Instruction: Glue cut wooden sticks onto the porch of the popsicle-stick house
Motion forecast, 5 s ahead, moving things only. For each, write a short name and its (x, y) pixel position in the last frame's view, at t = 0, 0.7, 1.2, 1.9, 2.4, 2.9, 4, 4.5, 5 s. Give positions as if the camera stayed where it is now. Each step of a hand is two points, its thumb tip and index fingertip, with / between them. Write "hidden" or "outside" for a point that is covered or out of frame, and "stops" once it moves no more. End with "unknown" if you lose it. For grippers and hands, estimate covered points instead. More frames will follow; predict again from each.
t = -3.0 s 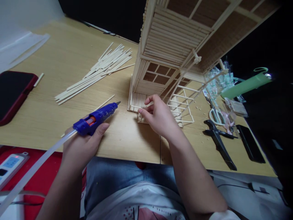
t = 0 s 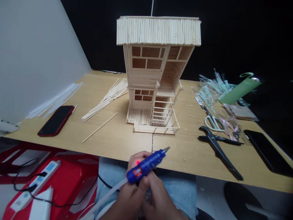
blue hot glue gun: (146, 166) (205, 154) (201, 151) (197, 149) (194, 157) (128, 147) (119, 122) (123, 122) (122, 128)
left hand: (150, 178)/(155, 161) (124, 123)/(122, 120) (125, 119)/(124, 120) (105, 148)/(100, 134) (143, 178)/(143, 172) (126, 161)/(128, 167) (111, 141)/(110, 142) stops
right hand: (138, 190)/(133, 170) (179, 161)/(176, 157) (177, 159)/(174, 155) (174, 160)/(172, 155) (166, 167)/(164, 160) (138, 174)/(134, 156) (184, 135)/(181, 132) (178, 131)/(175, 132) (189, 131)/(182, 129)

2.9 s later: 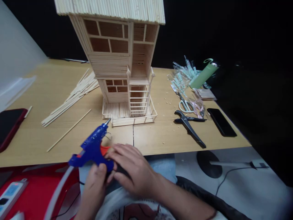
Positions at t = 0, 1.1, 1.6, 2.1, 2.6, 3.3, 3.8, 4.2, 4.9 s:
blue hot glue gun: (92, 149) (62, 129) (70, 130) (68, 130) (66, 131) (61, 133) (64, 131) (35, 134) (31, 116)
left hand: (104, 161)/(110, 165) (84, 143)/(84, 144) (86, 142)/(86, 143) (85, 141)/(85, 143) (84, 144)/(84, 145) (82, 144)/(81, 145) (81, 144)/(81, 145) (51, 148)/(48, 149) (37, 127)/(28, 129)
right hand: (118, 170)/(112, 154) (162, 122)/(159, 120) (157, 120)/(154, 121) (166, 118)/(160, 116) (157, 119)/(158, 122) (172, 109)/(168, 110) (162, 97)/(163, 95) (164, 120)/(165, 121) (110, 156)/(103, 162)

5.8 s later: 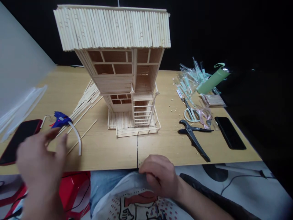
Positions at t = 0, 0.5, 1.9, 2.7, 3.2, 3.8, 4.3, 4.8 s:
right hand: (149, 171)/(139, 175) (168, 171)/(161, 172) (154, 145)/(153, 148) (151, 138)/(147, 136) (141, 131)/(140, 128) (160, 136)/(157, 137) (160, 139)/(158, 140) (176, 175)/(175, 180)

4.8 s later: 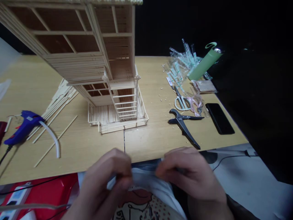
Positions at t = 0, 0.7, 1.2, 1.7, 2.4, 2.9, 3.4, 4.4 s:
right hand: (159, 173)/(157, 180) (146, 133)/(143, 123) (142, 134)/(142, 135) (137, 124)/(138, 125) (143, 134)/(145, 136) unknown

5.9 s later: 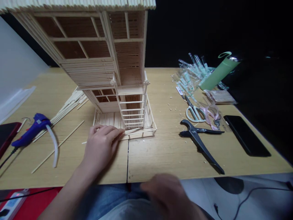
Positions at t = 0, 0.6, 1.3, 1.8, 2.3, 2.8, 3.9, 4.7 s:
black cutting pliers: (198, 141) (196, 137) (125, 185) (120, 188) (121, 188) (126, 187) (195, 148) (186, 134)
long thin wooden stick: (117, 134) (104, 153) (104, 162) (110, 171) (113, 172) (108, 178) (79, 145) (79, 145)
short cut wooden stick: hidden hidden hidden hidden hidden hidden (135, 150) (119, 138)
left hand: (123, 134)/(124, 133) (92, 163)/(97, 160) (90, 175)/(94, 173) (100, 182)/(101, 183) (103, 181)/(105, 186) (111, 180)/(111, 185) (122, 155)/(121, 153) (111, 137)/(113, 137)
right hand: (152, 191)/(143, 187) (194, 148)/(200, 129) (117, 211)/(116, 199) (112, 215)/(112, 203) (115, 212)/(115, 203) (119, 204)/(119, 207) (182, 158)/(187, 155) (181, 143)/(191, 136)

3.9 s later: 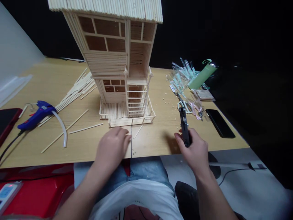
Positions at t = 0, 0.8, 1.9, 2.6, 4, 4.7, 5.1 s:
black cutting pliers: (185, 127) (178, 122) (176, 118) stops
short cut wooden stick: (138, 131) (124, 121) (134, 116) (133, 117) (132, 116) (133, 116) (134, 118)
left hand: (127, 134)/(125, 134) (117, 120)/(118, 122) (130, 118)/(131, 119) (129, 117)/(130, 120) (129, 118)/(128, 119) (130, 118)/(131, 118) (130, 118)/(128, 120)
right hand: (175, 134)/(178, 133) (174, 128)/(181, 123) (172, 123)/(180, 118) stops

